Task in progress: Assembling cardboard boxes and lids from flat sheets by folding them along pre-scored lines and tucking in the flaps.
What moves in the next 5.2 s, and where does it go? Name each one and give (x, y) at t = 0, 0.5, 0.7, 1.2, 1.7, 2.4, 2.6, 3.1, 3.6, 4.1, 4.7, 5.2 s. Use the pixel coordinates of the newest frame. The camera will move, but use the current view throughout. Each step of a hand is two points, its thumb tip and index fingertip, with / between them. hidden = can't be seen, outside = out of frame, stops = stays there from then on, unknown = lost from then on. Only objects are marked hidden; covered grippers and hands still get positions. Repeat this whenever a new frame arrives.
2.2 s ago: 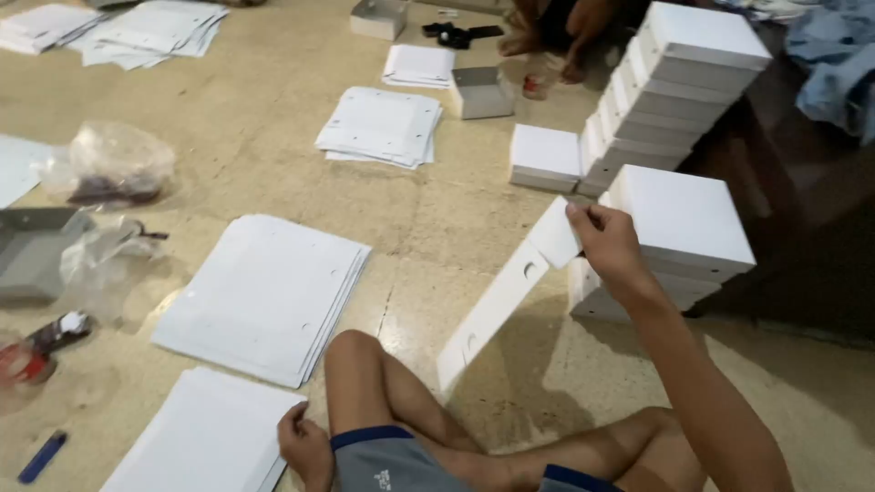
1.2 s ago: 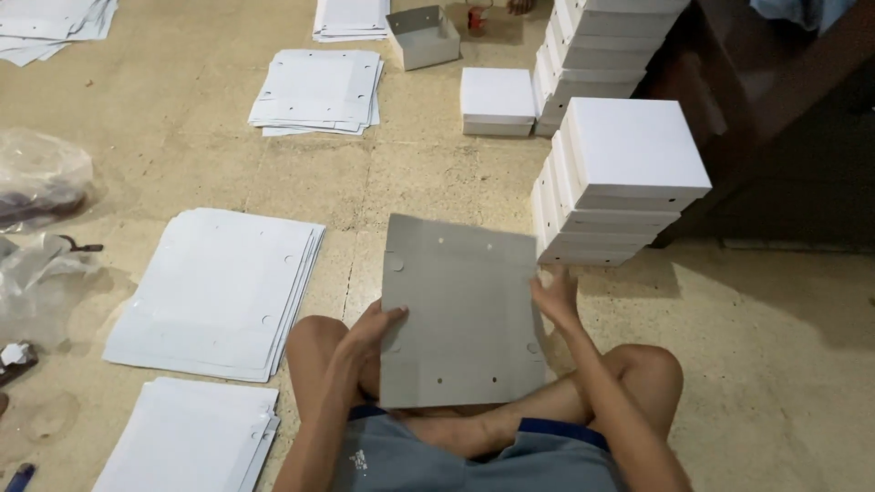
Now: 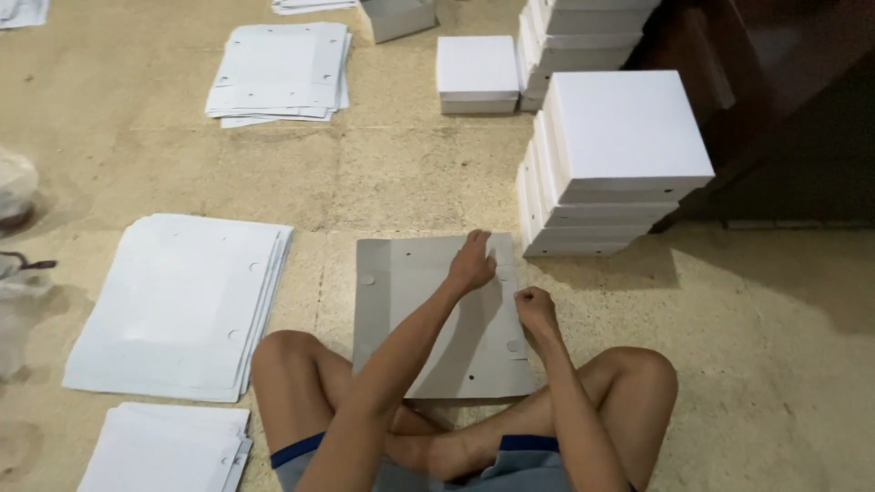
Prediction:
left hand: (490, 260)/(488, 234) (519, 230)/(503, 235) (493, 231)/(488, 228) (480, 266)/(480, 259) (489, 276)/(493, 272) (492, 279)/(495, 267) (496, 280)/(498, 263) (498, 285)/(497, 268) (494, 292)/(490, 283) (503, 400)/(502, 378) (485, 382)/(480, 386) (479, 340)/(476, 348)
right hand: (519, 296)/(517, 299) (520, 295)/(516, 300) (518, 296)/(516, 301) (517, 279)/(516, 282) (514, 266)/(510, 276) (504, 268)/(503, 281) (501, 270)/(498, 280) (506, 267)/(503, 292) (501, 280)/(501, 281) (499, 323)/(496, 314) (500, 326)/(498, 325) (494, 345)/(493, 354)

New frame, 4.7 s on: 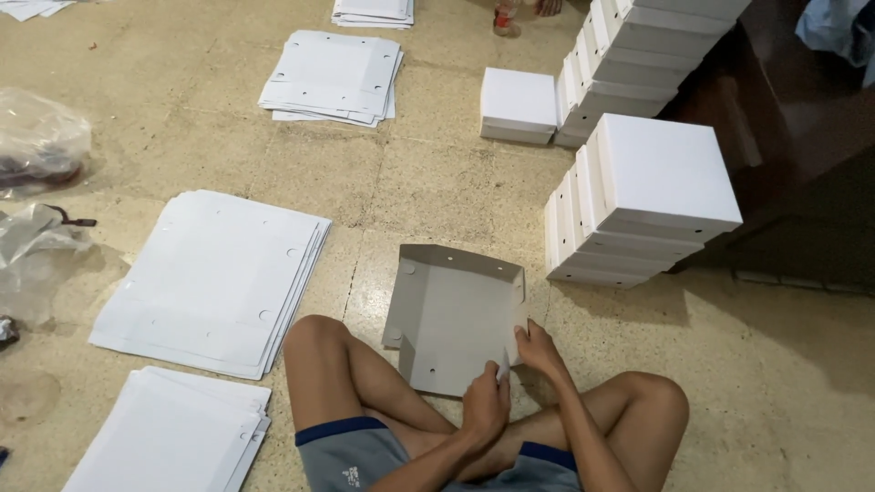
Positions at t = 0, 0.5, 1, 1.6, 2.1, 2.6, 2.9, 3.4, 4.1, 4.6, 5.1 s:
white and grey cardboard box blank: (455, 321) (453, 304) (450, 306) (454, 289) (455, 285) (451, 287) (450, 289) (439, 289) (458, 303) (462, 314) (471, 332)
left hand: (505, 379)/(499, 382) (503, 339)/(498, 348) (500, 363)/(499, 347) (493, 335)/(490, 338) (490, 342)/(496, 337) (492, 342)/(495, 333) (494, 346)/(498, 335) (483, 347)/(484, 336) (438, 374)/(438, 367) (430, 386)/(434, 380) (478, 345)/(478, 328)
right hand: (521, 331)/(517, 331) (515, 347)/(513, 355) (508, 342)/(505, 352) (505, 338)/(500, 352) (503, 337)/(500, 348) (501, 332)/(497, 341) (504, 334)/(500, 354) (497, 334)/(487, 349) (555, 319)/(557, 314) (536, 323)/(536, 314) (531, 308)/(537, 303)

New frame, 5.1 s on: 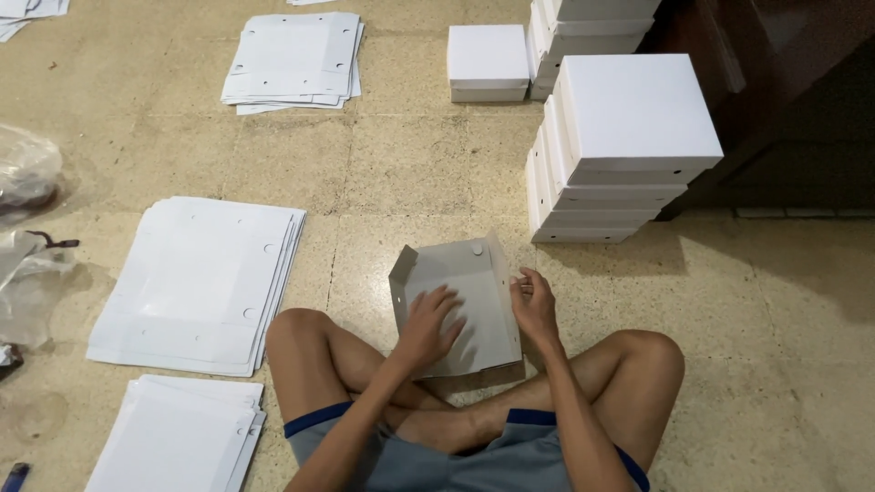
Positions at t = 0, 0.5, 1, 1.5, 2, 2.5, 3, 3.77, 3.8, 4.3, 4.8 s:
white and grey cardboard box blank: (457, 309) (461, 306) (464, 312) (462, 312) (467, 314) (469, 315) (466, 320) (468, 318) (468, 319) (468, 324) (468, 328)
left hand: (463, 321)/(462, 304) (496, 277)/(494, 250) (509, 290)/(500, 258) (504, 291)/(482, 277) (482, 289)/(465, 260) (414, 269)/(421, 265) (424, 266)/(424, 269) (426, 265)/(418, 257) (426, 266)/(417, 256) (426, 269)/(427, 267) (426, 273)/(425, 274)

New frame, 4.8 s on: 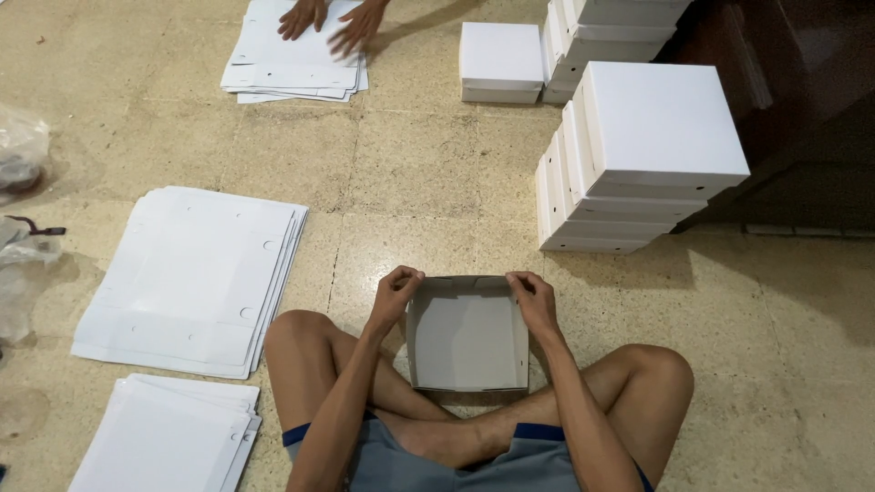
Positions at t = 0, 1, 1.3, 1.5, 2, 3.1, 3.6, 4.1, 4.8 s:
white and grey cardboard box blank: (466, 335) (465, 333) (465, 331) (465, 331) (467, 334) (426, 278) (417, 289) stops
left hand: (423, 276)/(422, 278) (416, 273)/(429, 274) (417, 270)/(429, 273) (418, 268)/(431, 271) (418, 271)/(431, 273) (479, 277)/(469, 259) (463, 342)/(467, 328) (462, 336)/(466, 325) (459, 344)/(462, 338)
right hand: (509, 275)/(507, 274) (511, 272)/(498, 270) (509, 268)/(496, 269) (510, 270)/(497, 269) (510, 270)/(498, 271) (496, 297)/(495, 300) (470, 331)/(466, 340) (474, 325)/(467, 337) (482, 325)/(478, 336)

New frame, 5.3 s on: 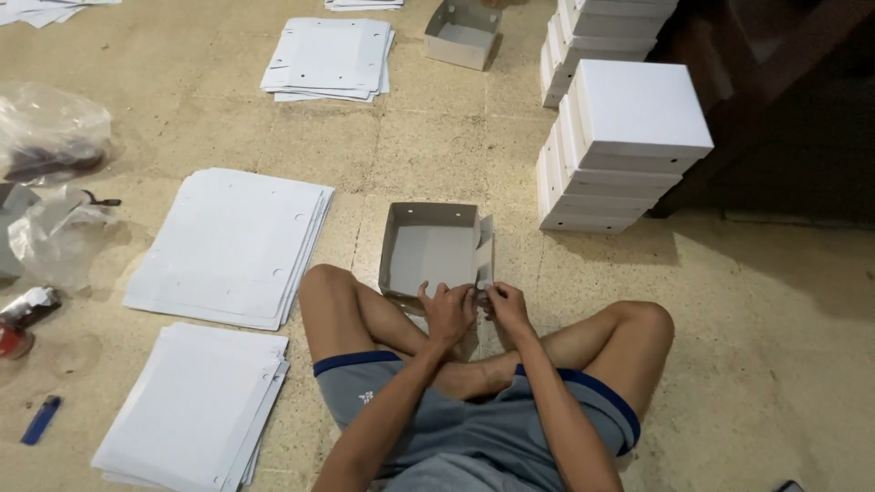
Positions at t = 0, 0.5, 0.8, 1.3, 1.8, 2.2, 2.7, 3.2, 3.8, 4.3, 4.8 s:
left hand: (470, 290)/(472, 289) (473, 293)/(475, 288) (473, 292)/(475, 285) (472, 295)/(475, 288) (473, 295)/(475, 287) (473, 300)/(471, 297) (474, 304)/(469, 310) (476, 305)/(472, 312) (477, 309)/(471, 316) (491, 261)/(483, 264) (495, 246)/(493, 247)
right hand: (487, 288)/(482, 294) (488, 285)/(483, 289) (482, 286)/(480, 294) (482, 288)/(481, 292) (482, 283)/(480, 292) (486, 280)/(482, 301) (482, 282)/(483, 302) (477, 286)/(482, 303) (480, 286)/(485, 306) (514, 267)/(504, 282) (504, 244)/(502, 253)

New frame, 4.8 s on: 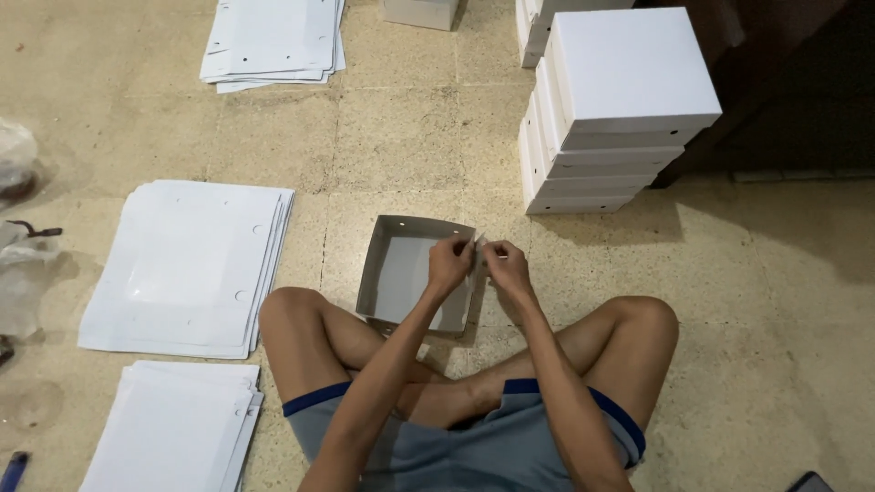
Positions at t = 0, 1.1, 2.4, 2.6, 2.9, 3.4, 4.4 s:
left hand: (471, 246)/(470, 245) (465, 247)/(466, 244) (473, 251)/(474, 253) (473, 250)/(472, 251) (475, 245)/(469, 240) (388, 230)/(359, 212) (380, 242)/(369, 241)
right hand: (481, 244)/(481, 251) (482, 245)/(475, 250) (497, 237)/(479, 246) (509, 243)/(491, 251) (504, 244)/(486, 252) (469, 239)/(485, 240) (463, 238)/(469, 242)

